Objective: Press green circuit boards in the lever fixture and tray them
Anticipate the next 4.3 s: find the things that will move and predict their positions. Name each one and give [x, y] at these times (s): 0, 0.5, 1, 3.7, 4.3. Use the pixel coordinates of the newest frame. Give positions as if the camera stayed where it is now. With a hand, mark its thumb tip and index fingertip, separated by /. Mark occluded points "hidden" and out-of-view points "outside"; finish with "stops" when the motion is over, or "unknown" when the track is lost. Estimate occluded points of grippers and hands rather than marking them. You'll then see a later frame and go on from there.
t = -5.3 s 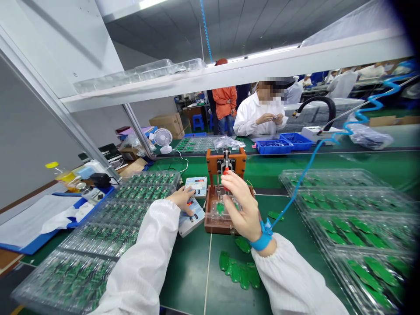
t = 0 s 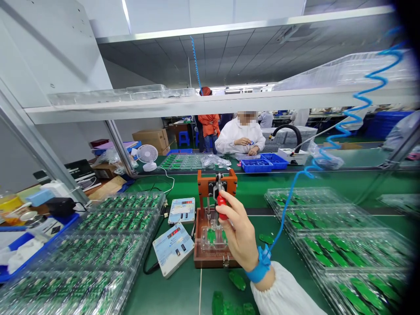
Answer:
red-handled fixture lever: [222, 205] [218, 150] [217, 155] stops
right hand: [223, 218]/[216, 206] [218, 139]/[209, 139] [242, 217]/[239, 213] [306, 279]/[297, 272] [242, 286]/[227, 280]

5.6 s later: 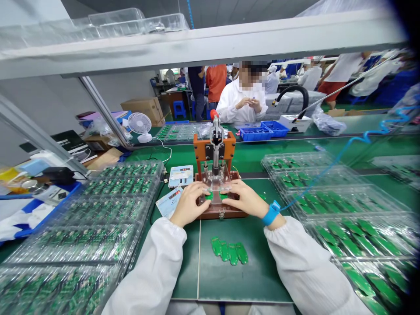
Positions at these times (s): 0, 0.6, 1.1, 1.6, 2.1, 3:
red-handled fixture lever: [214, 115] [214, 115] [216, 110] [219, 159] stops
left hand: [208, 200]/[210, 196] [228, 227]/[230, 224] [237, 236]/[238, 230] [236, 234]/[238, 230] [235, 236]/[235, 232] [184, 209]/[186, 182]
right hand: [223, 201]/[220, 195] [244, 149]/[240, 142] [217, 104]/[208, 90] [224, 168]/[211, 152] [215, 183]/[212, 167] [216, 183]/[211, 166]

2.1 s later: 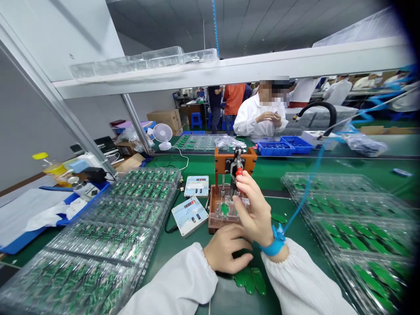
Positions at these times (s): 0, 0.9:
left hand: [254, 259]/[254, 255] [199, 220]/[202, 192]

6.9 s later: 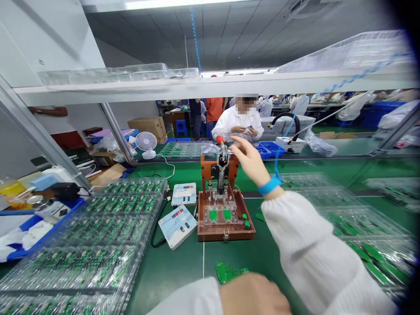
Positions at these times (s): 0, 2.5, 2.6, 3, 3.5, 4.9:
green oval circuit board: [221, 272] [221, 272] [221, 272] [224, 273] [217, 254] [215, 216]
green oval circuit board: hidden [249, 280] [249, 280] [249, 281] [247, 258] [228, 215]
right hand: [232, 146]/[230, 140] [308, 186]/[307, 184] [295, 203]/[291, 200] [251, 298]/[244, 281] [248, 267]/[244, 255] [232, 135]/[230, 135]

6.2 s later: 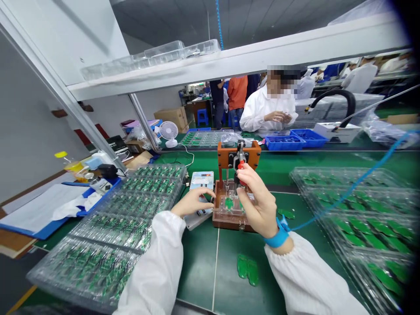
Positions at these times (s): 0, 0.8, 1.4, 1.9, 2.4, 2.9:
left hand: [217, 207]/[216, 200] [198, 214]/[201, 185] [198, 216]/[202, 187] [171, 184]/[168, 183] stops

